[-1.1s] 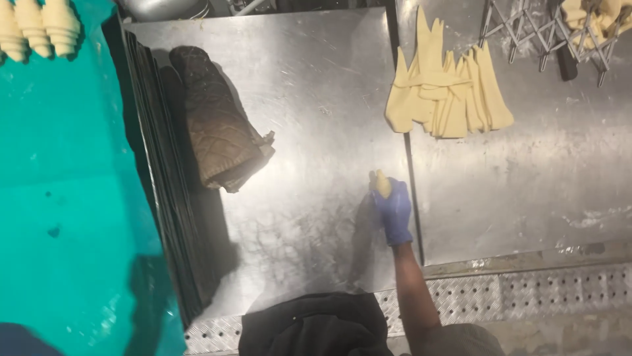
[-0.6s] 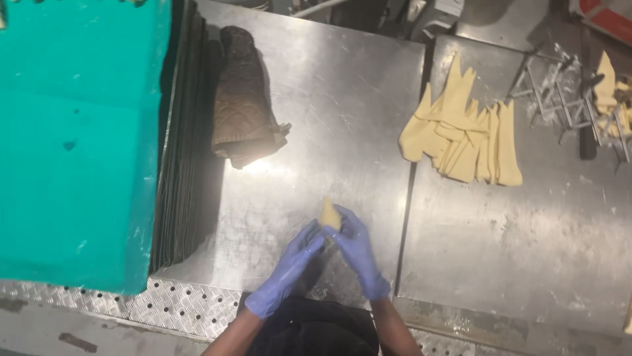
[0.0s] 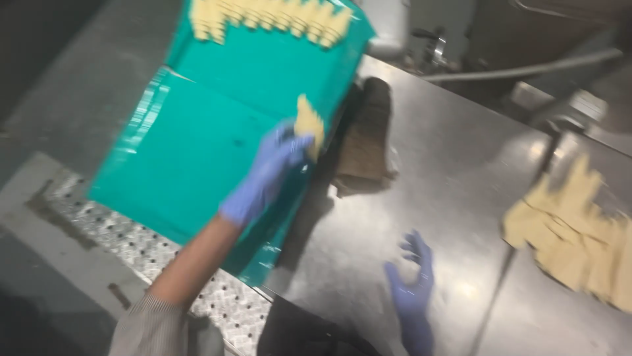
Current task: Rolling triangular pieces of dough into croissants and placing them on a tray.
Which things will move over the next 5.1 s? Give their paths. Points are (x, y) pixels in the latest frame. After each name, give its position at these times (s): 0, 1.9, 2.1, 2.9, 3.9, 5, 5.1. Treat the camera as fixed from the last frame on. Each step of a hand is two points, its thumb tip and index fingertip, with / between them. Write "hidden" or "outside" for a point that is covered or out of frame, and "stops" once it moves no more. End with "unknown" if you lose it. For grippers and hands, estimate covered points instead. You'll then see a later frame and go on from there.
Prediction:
rolled dough croissant: (309, 127) hidden hidden hidden (268, 36) hidden hidden
triangular dough piece: hidden (596, 282) (593, 279) (576, 297) (388, 312) (360, 272) (362, 270)
right hand: (385, 263)/(414, 232) (575, 317)/(593, 306) (585, 321)/(590, 303) (552, 309)/(550, 298) (420, 304)/(410, 288) (382, 241)/(373, 236) (380, 238)/(370, 234)

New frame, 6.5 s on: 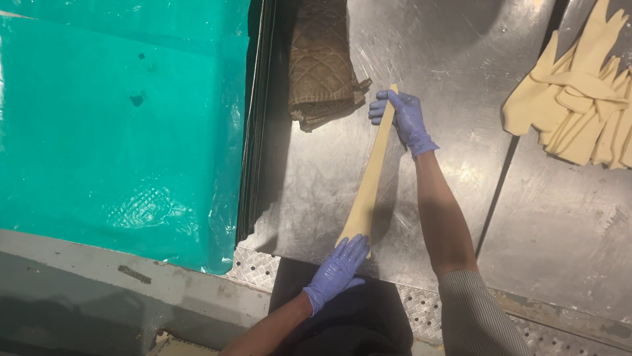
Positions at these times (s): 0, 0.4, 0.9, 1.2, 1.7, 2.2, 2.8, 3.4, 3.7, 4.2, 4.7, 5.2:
triangular dough piece: (369, 184) (372, 178) (375, 204) (381, 208) (380, 213) (383, 217) (379, 200) (375, 204) stops
left hand: (364, 283)/(366, 246) (365, 284)/(366, 245) (350, 264)/(346, 253) (346, 265)/(352, 257) (355, 268)/(354, 264) (362, 268)/(366, 257) (348, 262)/(354, 252) (359, 266)/(357, 256) (361, 261)/(356, 254) (362, 263)/(352, 254) (359, 257)/(352, 249) (354, 259)/(351, 253)
right hand: (390, 90)/(379, 96) (397, 74)/(385, 80) (400, 156)/(409, 138) (392, 272)/(388, 255) (381, 273)/(381, 263) (380, 272)/(381, 260) (380, 272)/(380, 257) (367, 264)/(377, 252) (368, 262)/(379, 253) (365, 257)/(375, 250) (368, 263)/(370, 256) (372, 264)/(372, 254)

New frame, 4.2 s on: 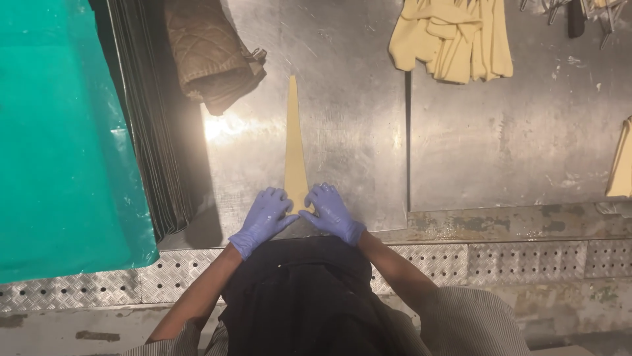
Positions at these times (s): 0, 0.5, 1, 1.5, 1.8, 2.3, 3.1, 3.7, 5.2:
triangular dough piece: (294, 156) (296, 161) (295, 160) (295, 159) (296, 159) (297, 164) (298, 162) (300, 160) (331, 197)
left hand: (297, 219)/(286, 213) (295, 215)/(286, 209) (291, 218)/(287, 214) (295, 218)/(293, 212) (295, 217)/(293, 208) (295, 218)/(292, 209) (298, 211)/(295, 199) (298, 205)/(296, 192) (319, 199)/(327, 183)
right hand: (301, 214)/(309, 205) (306, 219)/(306, 212) (310, 219)/(306, 209) (307, 219)/(304, 208) (307, 219)/(304, 209) (306, 219)/(304, 207) (305, 211)/(303, 199) (305, 203)/(304, 192) (328, 204)/(321, 154)

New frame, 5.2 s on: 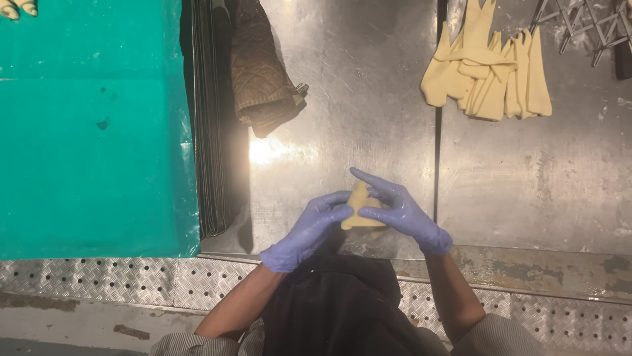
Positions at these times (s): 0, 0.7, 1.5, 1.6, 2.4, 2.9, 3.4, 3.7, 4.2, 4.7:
triangular dough piece: (361, 208) (372, 212) (377, 216) (377, 215) (381, 219) (380, 220) (383, 221) (383, 221) (378, 221) (383, 218)
left hand: (349, 209)/(358, 196) (362, 221)/(371, 208) (370, 224)/(379, 205) (368, 222)/(376, 203) (374, 227)/(384, 207) (375, 227)/(384, 206) (376, 228)/(385, 207) (375, 225)/(384, 206) stops
right hand: (358, 213)/(353, 168) (374, 226)/(370, 177) (383, 228)/(381, 179) (388, 227)/(386, 179) (389, 230)/(387, 182) (390, 230)/(389, 179) (392, 229)/(392, 180) (392, 228)/(393, 180) (389, 229)/(389, 182) (393, 226)/(395, 180)

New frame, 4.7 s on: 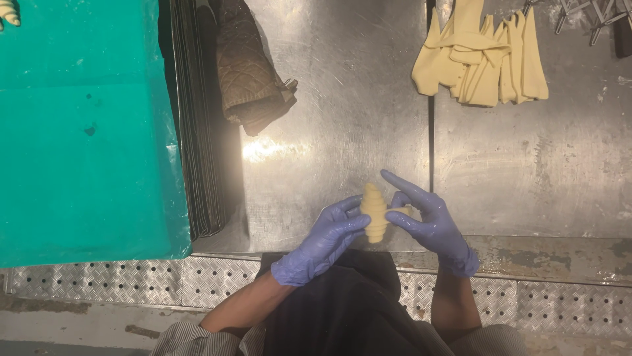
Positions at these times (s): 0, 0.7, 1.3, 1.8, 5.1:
triangular dough piece: (374, 213) (374, 212) (370, 208) (321, 210) hidden
triangular dough piece: (534, 63) (534, 63) (534, 63) (534, 63) (553, 43)
left hand: (367, 217)/(375, 196) (368, 218)/(375, 197) (365, 217)/(371, 194) (312, 227)/(316, 194) unknown
right hand: (385, 220)/(384, 174) (383, 217)/(386, 173) (381, 211)/(385, 173) (329, 203)/(328, 158) (539, 107)/(542, 92)

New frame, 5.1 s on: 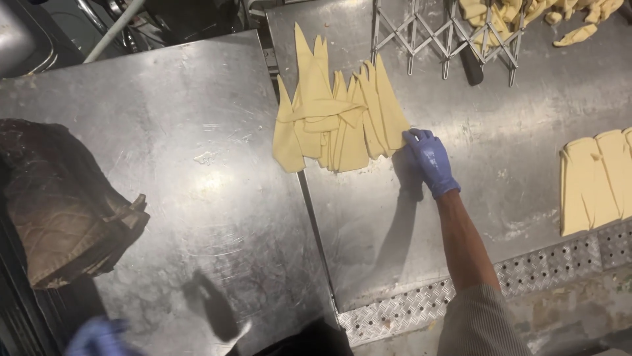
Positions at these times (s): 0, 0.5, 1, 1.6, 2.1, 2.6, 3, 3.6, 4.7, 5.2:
triangular dough piece: (393, 111) (389, 110) (415, 99) (196, 312) outside outside outside (145, 332) (146, 335) (162, 345)
right hand: (406, 147)/(405, 134) (409, 147)/(403, 132) (440, 93)/(435, 98) (237, 334)/(227, 317) (215, 297)/(189, 308) (191, 295)/(189, 287) (180, 297)/(178, 289) (159, 232)/(159, 233) (167, 226)/(170, 206) outside/(229, 350)

